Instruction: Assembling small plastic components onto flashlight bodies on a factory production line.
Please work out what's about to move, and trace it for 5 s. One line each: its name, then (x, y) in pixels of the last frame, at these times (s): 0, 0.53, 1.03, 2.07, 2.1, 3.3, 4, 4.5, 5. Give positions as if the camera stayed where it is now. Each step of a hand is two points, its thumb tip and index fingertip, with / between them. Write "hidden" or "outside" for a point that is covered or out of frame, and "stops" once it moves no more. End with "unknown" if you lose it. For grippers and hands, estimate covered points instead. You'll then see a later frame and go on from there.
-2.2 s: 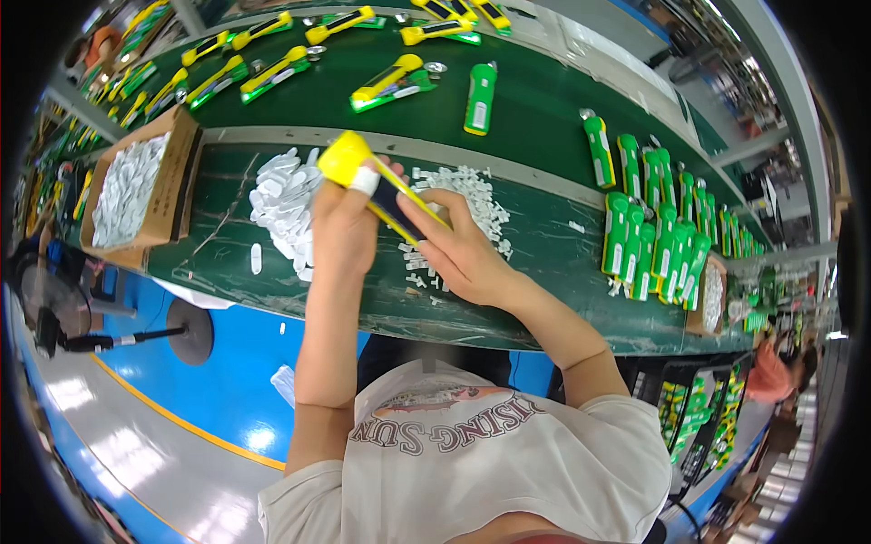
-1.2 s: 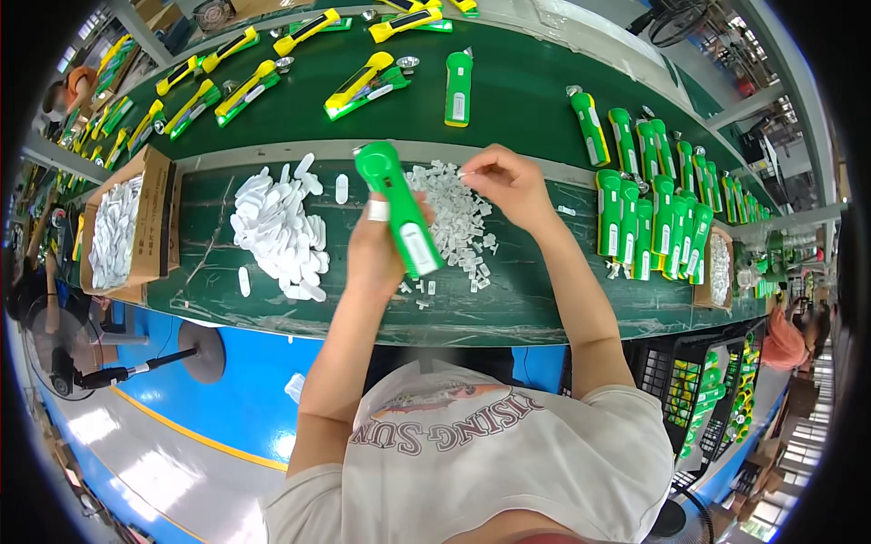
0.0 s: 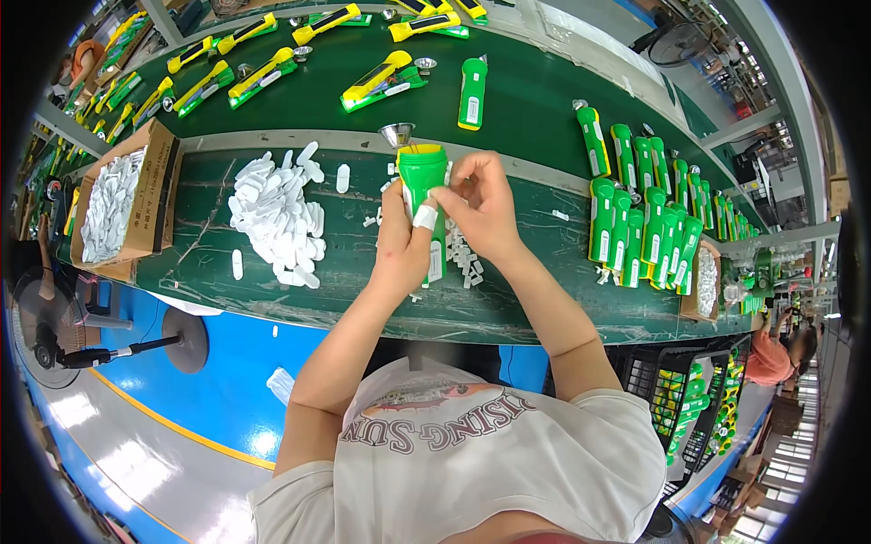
green and yellow flashlight: (426, 211) (543, 114) (566, 123) stops
green and yellow flashlight: (382, 82) (400, 78) (364, 105) (392, 193) (394, 193) (399, 193) (385, 181) (391, 182) (337, 189)
left hand: (431, 208)/(417, 181) (410, 95)/(381, 67) (364, 95)/(363, 107) (353, 163)/(403, 149) (353, 161)/(406, 146) (365, 167)/(391, 157) (368, 164)/(381, 154) (374, 166)/(378, 155) (349, 168)/(355, 173)
right hand: (437, 200)/(452, 171) (529, 135)/(544, 126) (388, 173)/(391, 159) (388, 165)/(373, 161) (385, 164)/(370, 159) (410, 234)/(429, 176) (425, 182)/(418, 160) (415, 223)/(412, 172) (501, 220)/(493, 196)

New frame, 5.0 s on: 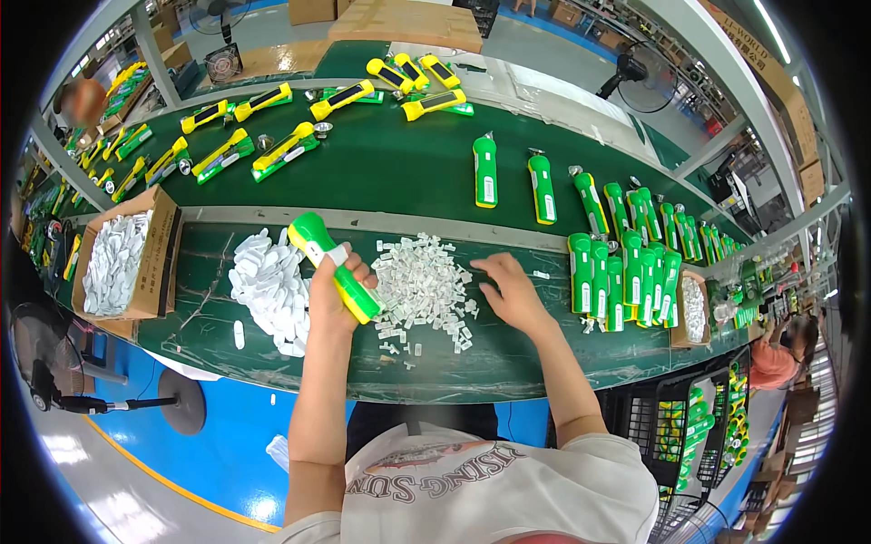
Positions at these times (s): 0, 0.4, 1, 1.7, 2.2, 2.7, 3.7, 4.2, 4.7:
green and yellow flashlight: (333, 267) (365, 258) (404, 262) (428, 259) (432, 257) (400, 184) (436, 174) stops
green and yellow flashlight: (437, 105) (437, 105) (437, 105) (437, 105) (437, 105) (437, 105) (326, 199) (240, 262) (308, 279)
small white switch piece: hidden (469, 293) (482, 277) (440, 248) (441, 251) hidden hidden hidden hidden
white oval plastic cover: hidden hidden hidden hidden hidden hidden hidden (314, 239) (297, 276)
left hand: (343, 246)/(348, 250) (338, 235)/(367, 235) (383, 245)/(404, 238) (425, 258)/(418, 232) (438, 268)/(420, 230) (401, 163)/(402, 160) (300, 211)/(341, 186) (220, 258)/(240, 239) (274, 281)/(312, 234)
right hand: (484, 285)/(475, 264) (469, 295)/(471, 285) (480, 284)/(481, 276) (450, 253)/(449, 246) (447, 255)/(451, 242) (471, 131)/(473, 99) (364, 252)/(381, 207) (317, 249)/(325, 242) (309, 278)/(295, 258)

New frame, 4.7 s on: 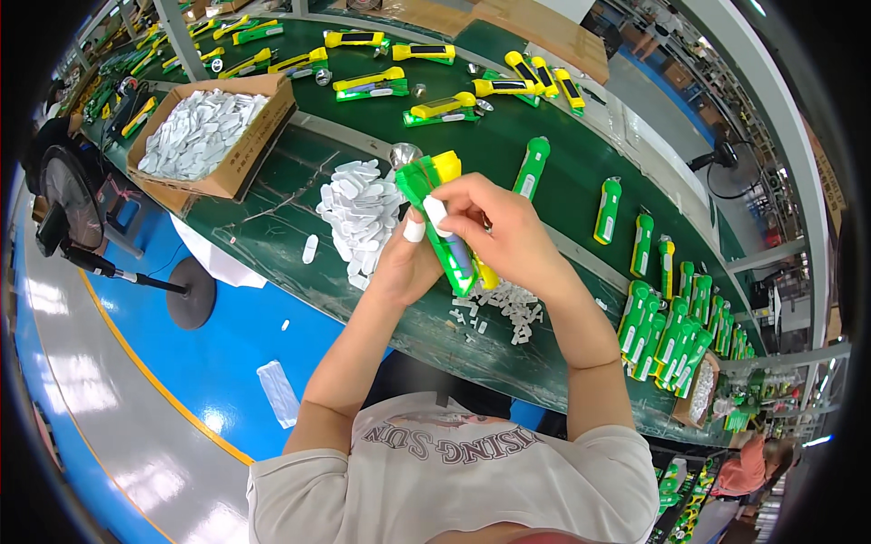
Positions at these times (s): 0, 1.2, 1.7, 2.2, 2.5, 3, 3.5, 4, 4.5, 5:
green and yellow flashlight: (446, 222) (467, 207) (458, 213) (458, 236) (448, 216) (510, 255) (518, 263) (505, 269) (584, 197) (605, 216)
green and yellow flashlight: (442, 110) (442, 110) (442, 110) (442, 110) (442, 110) (442, 110) (442, 110) (442, 110) (442, 110) (473, 139)
small white switch piece: hidden hidden hidden hidden hidden (561, 272) (532, 262) (511, 256) hidden hidden
left hand: (415, 210)/(454, 184) (430, 188)/(456, 181) (459, 194)/(470, 191) (444, 205)/(461, 220) (428, 182)/(452, 198) (507, 235)/(517, 237) (523, 274)/(519, 234) (512, 261)/(515, 242) (517, 144)/(496, 126) (464, 149)/(458, 134)
right hand: (448, 221)/(443, 198) (498, 238)/(497, 207) (478, 256)/(484, 209) (480, 308)/(478, 263) (548, 275)/(549, 260) (557, 278)/(561, 271) (538, 266)/(541, 261) (515, 264)/(535, 228) (579, 216)/(598, 200) (496, 209)/(500, 191)

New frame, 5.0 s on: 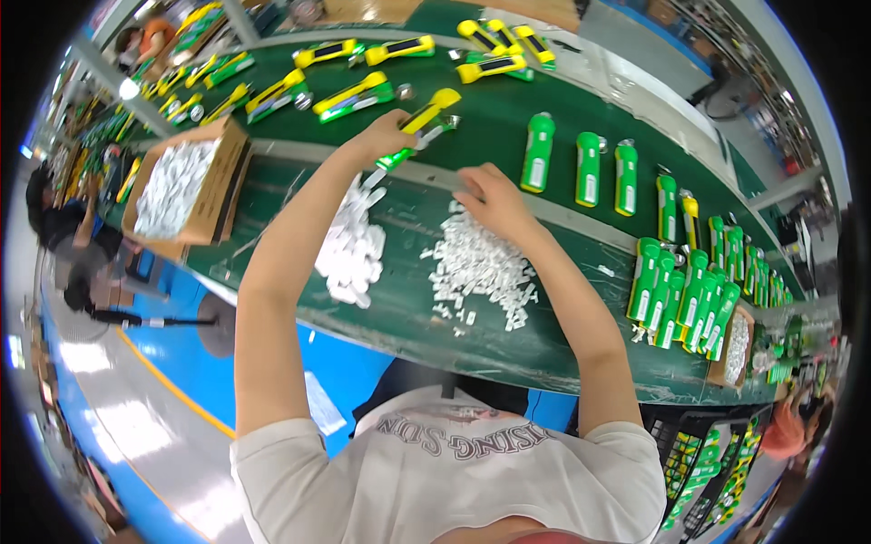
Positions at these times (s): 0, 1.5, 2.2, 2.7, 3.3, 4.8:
green and yellow flashlight: (419, 129) (425, 194) (464, 226) (457, 211) (474, 186) (469, 198)
white oval plastic cover: hidden (420, 187) (463, 219) hidden hidden hidden
left hand: (421, 140)/(415, 125) (410, 180)/(423, 161) (433, 204)/(459, 178) (424, 191)/(455, 177) (451, 170)/(468, 165) (458, 171)/(489, 175)
right hand: (465, 194)/(465, 175) (423, 188)/(417, 170) (463, 228)/(455, 191) (477, 239)/(489, 202) (512, 205)/(509, 179) (505, 278)/(509, 271)

